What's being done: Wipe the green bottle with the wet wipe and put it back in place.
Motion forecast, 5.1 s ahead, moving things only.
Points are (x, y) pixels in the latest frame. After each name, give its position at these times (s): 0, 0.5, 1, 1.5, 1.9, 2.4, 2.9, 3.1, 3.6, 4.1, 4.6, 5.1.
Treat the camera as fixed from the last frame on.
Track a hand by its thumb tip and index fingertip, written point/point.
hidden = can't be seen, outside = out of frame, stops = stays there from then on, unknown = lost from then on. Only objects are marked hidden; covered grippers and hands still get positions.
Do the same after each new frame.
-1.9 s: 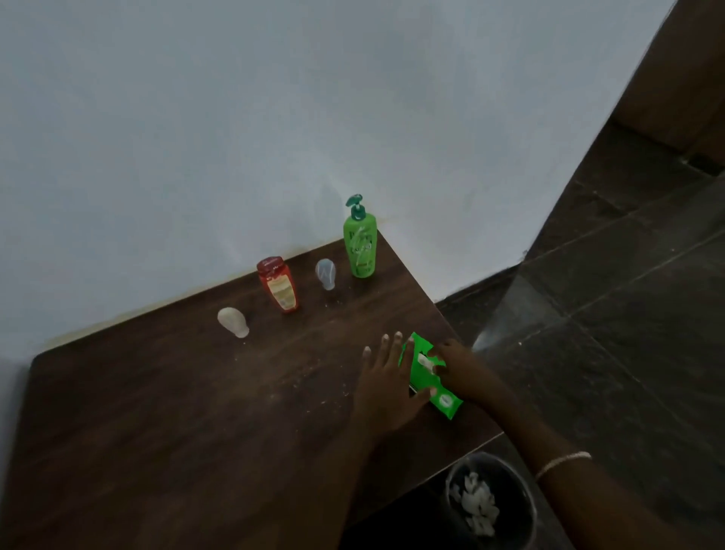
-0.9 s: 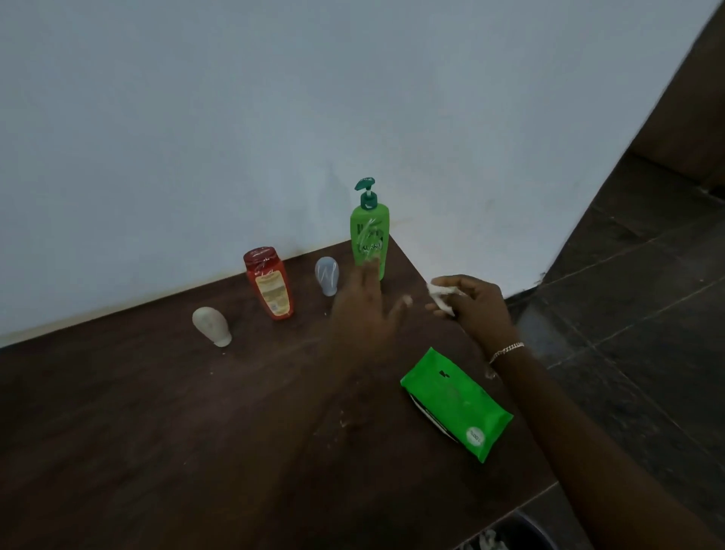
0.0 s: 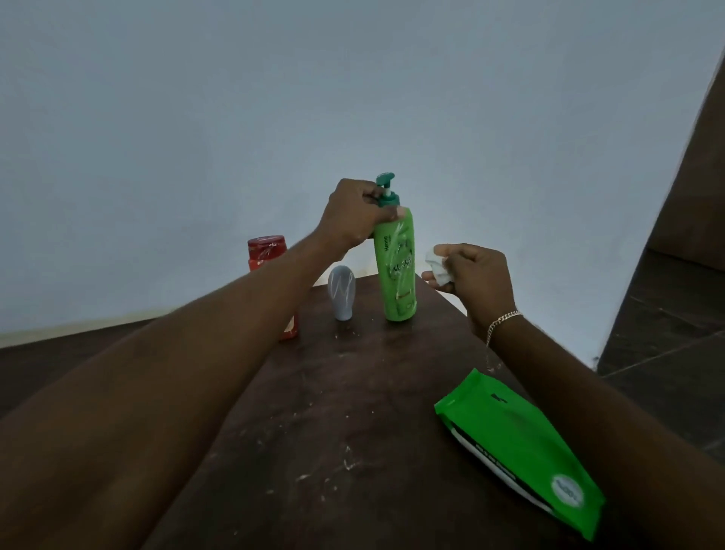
green pump bottle: (395, 256) (355, 319) (267, 397) (252, 425) (254, 429) (257, 425) (266, 422) (266, 423) (267, 426) (268, 422) (259, 417) (236, 418)
white wet wipe: (438, 268) (425, 348) (356, 425) (337, 435) (326, 424) (247, 455) (239, 469) (261, 436) (178, 497) (148, 494) (187, 461) (147, 465)
left hand: (405, 217)/(392, 207) (334, 266)/(321, 257) (192, 386)/(187, 369) (149, 478)/(159, 438) (167, 486)/(166, 460) (164, 486)/(178, 451) (179, 481)/(183, 449) (181, 483)/(185, 451) (175, 488)/(182, 455) (179, 476)/(176, 452) (173, 470)/(168, 448) (154, 478)/(143, 456)
right hand: (450, 263)/(435, 257) (434, 349)/(433, 321) (376, 408)/(371, 383) (358, 406)/(353, 401) (334, 405)/(338, 391) (258, 440)/(271, 442) (258, 455)/(269, 454) (277, 417)/(285, 421) (198, 480)/(222, 482) (176, 481)/(194, 473) (209, 451)/(216, 448) (173, 455)/(176, 444)

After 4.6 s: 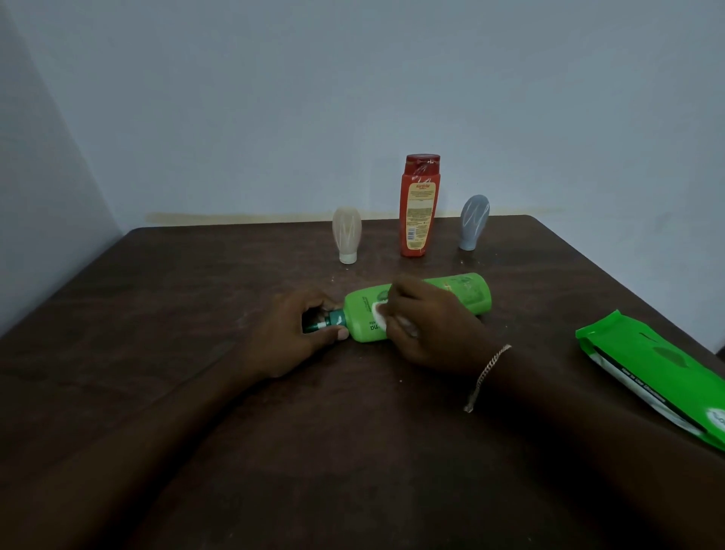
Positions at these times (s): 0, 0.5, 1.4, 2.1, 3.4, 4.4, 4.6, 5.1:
green pump bottle: (410, 307) (392, 304) (378, 301) (383, 296) (387, 294) (394, 295) stops
white wet wipe: (382, 315) (350, 313) (420, 281) (432, 270) (432, 262) (355, 278) (338, 304) (349, 298)
left hand: (348, 328)/(342, 313) (336, 330)/(326, 313) (328, 328)/(317, 313) (328, 325)/(317, 310) (336, 324)/(326, 301) (343, 323)/(335, 300) (341, 324)/(336, 305) (347, 321)/(334, 313)
right hand: (383, 318)/(386, 318) (356, 314)/(354, 309) (419, 281)/(420, 279) (434, 267)/(432, 269) (435, 262)/(431, 251) (362, 281)/(355, 264) (354, 323)/(337, 296) (357, 311)/(351, 297)

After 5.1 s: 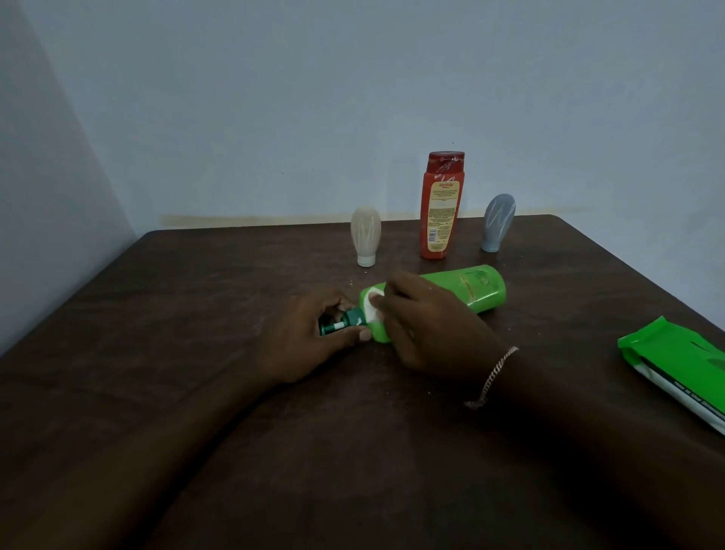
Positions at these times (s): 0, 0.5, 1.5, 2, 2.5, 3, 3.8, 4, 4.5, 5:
white wet wipe: (373, 304) (382, 296) (431, 267) (471, 259) (404, 274) (471, 261) (431, 296) (411, 315) (380, 334) (381, 322)
left hand: (372, 328)/(356, 319) (370, 328)/(354, 317) (367, 330)/(358, 307) (365, 327)/(357, 303) (365, 327)/(359, 304) (360, 323)/(355, 298) (369, 328)/(361, 291) (371, 343)/(362, 299) (376, 352)/(368, 305) (375, 355)/(367, 312)
right hand: (382, 318)/(375, 303) (400, 311)/(383, 289) (438, 273)/(433, 265) (477, 261)/(468, 253) (411, 284)/(400, 266) (479, 258)/(471, 258) (429, 295)/(426, 295) (411, 319)/(406, 313) (384, 343)/(372, 332) (386, 328)/(380, 323)

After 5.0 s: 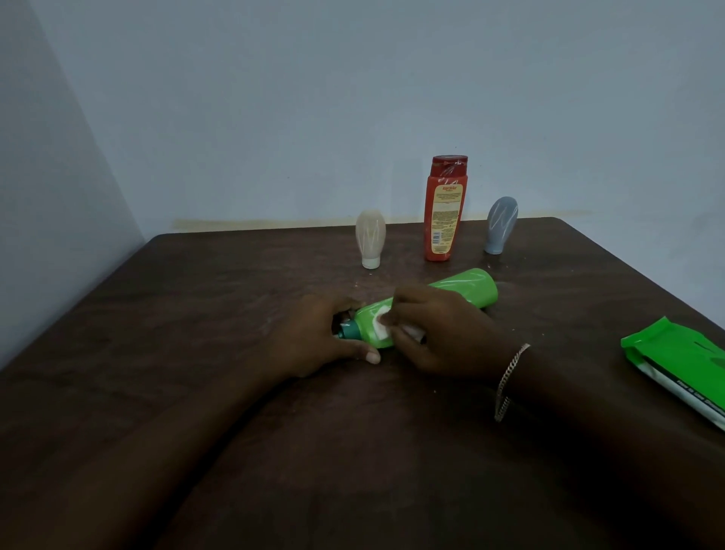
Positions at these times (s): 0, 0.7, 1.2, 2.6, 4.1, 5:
white wet wipe: (385, 323) (361, 341) (388, 327) (427, 303) (464, 278) (371, 307)
left hand: (379, 356)/(372, 314) (368, 350)/(365, 319) (377, 352)/(366, 309) (387, 341)/(369, 306) (389, 351)/(372, 305) (393, 352)/(375, 301)
right hand: (390, 329)/(385, 324) (369, 356)/(367, 356) (393, 334)/(382, 323) (435, 303)/(429, 298) (463, 269)/(457, 264) (384, 330)/(367, 299)

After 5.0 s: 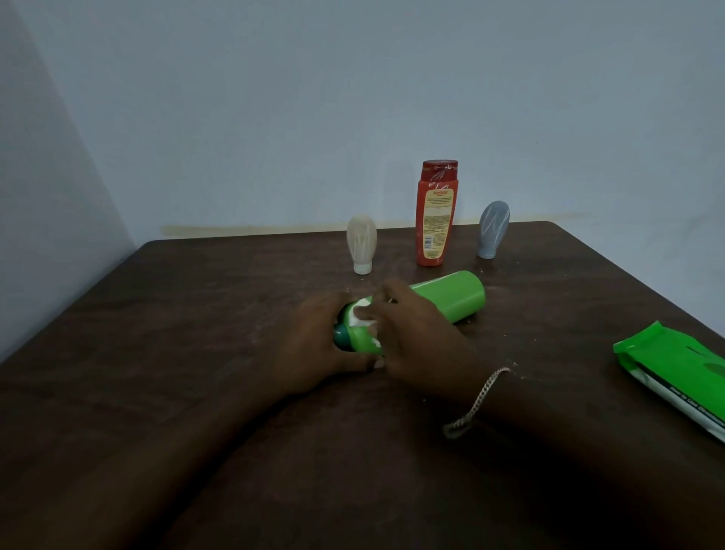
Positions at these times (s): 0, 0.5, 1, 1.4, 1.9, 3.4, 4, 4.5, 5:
green pump bottle: (408, 313) (410, 314) (413, 312) (414, 312) (421, 314) (417, 314) (408, 313) (396, 305) (393, 277)
white wet wipe: (360, 314) (353, 328) (377, 297) (464, 269) (378, 296) (355, 321) (454, 282) (427, 281) (453, 285)
left hand: (382, 360)/(365, 308) (374, 361)/(366, 311) (382, 363)/(367, 309) (385, 363)/(368, 302) (387, 361)/(371, 307) (373, 355)/(365, 319) (355, 350)/(350, 314) (360, 337)/(346, 298) (347, 287)/(298, 203)
right hand: (373, 338)/(356, 306) (370, 348)/(357, 332) (393, 330)/(380, 303) (480, 279)/(471, 268) (393, 308)/(390, 304) (362, 352)/(353, 325) (469, 282)/(462, 276) (435, 282)/(427, 274) (463, 273)/(444, 275)

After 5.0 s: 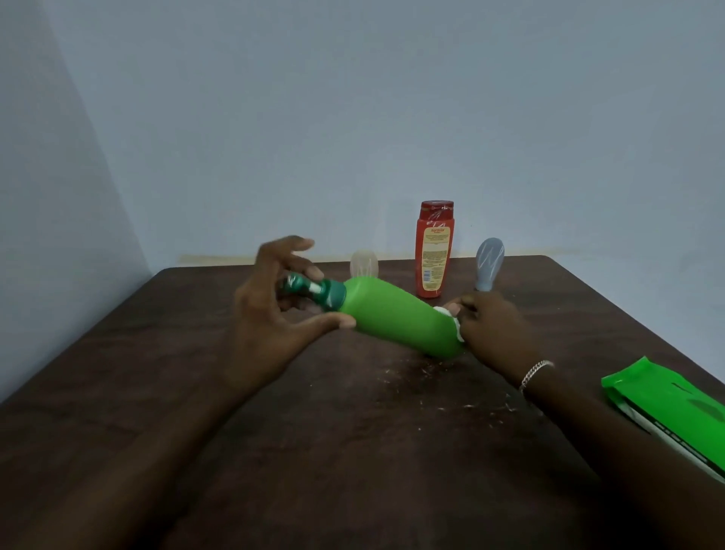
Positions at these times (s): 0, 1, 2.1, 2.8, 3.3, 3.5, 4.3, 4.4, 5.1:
green pump bottle: (394, 314) (312, 329) (343, 340) (310, 313) (315, 320) (300, 326) (287, 318) (294, 327) (314, 343)
white wet wipe: (452, 320) (413, 290) (454, 338) (398, 309) (413, 294) (436, 267) (404, 320) (411, 293) (411, 309)
left hand: (353, 323)/(311, 247) (354, 348)/(325, 267) (366, 368)/(373, 288) (348, 346)/(321, 265) (339, 341)/(333, 277) (328, 342)/(319, 281) (316, 334)/(310, 278) (326, 339)/(319, 285) (336, 363)/(344, 304)
right hand: (461, 308)/(444, 310) (427, 295)/(421, 271) (429, 335)/(419, 348) (400, 301)/(387, 292) (420, 306)/(413, 295) (437, 267)/(435, 242) (407, 319)/(400, 303) (415, 295)/(409, 275) (407, 297)/(397, 317)

